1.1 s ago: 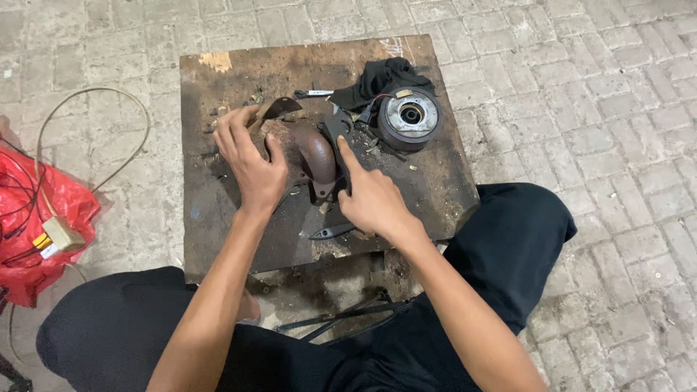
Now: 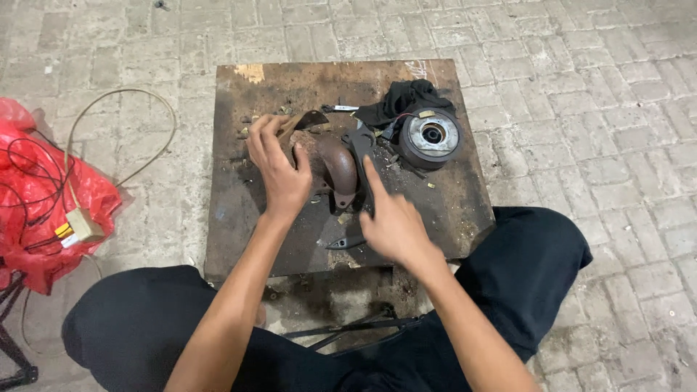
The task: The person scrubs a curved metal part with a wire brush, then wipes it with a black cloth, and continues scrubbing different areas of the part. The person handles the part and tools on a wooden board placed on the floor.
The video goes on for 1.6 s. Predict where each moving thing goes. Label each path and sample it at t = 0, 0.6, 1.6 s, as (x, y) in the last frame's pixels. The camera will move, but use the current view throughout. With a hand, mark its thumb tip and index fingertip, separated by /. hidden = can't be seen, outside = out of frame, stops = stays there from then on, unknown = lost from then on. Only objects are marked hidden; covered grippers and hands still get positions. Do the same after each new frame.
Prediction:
black wire brush: (363, 169) (429, 193) (369, 166)
left hand: (292, 142)/(287, 122) (315, 159)/(288, 130) (315, 158)/(283, 126)
right hand: (362, 223)/(364, 164) (421, 235)/(441, 184) (367, 188)/(369, 149)

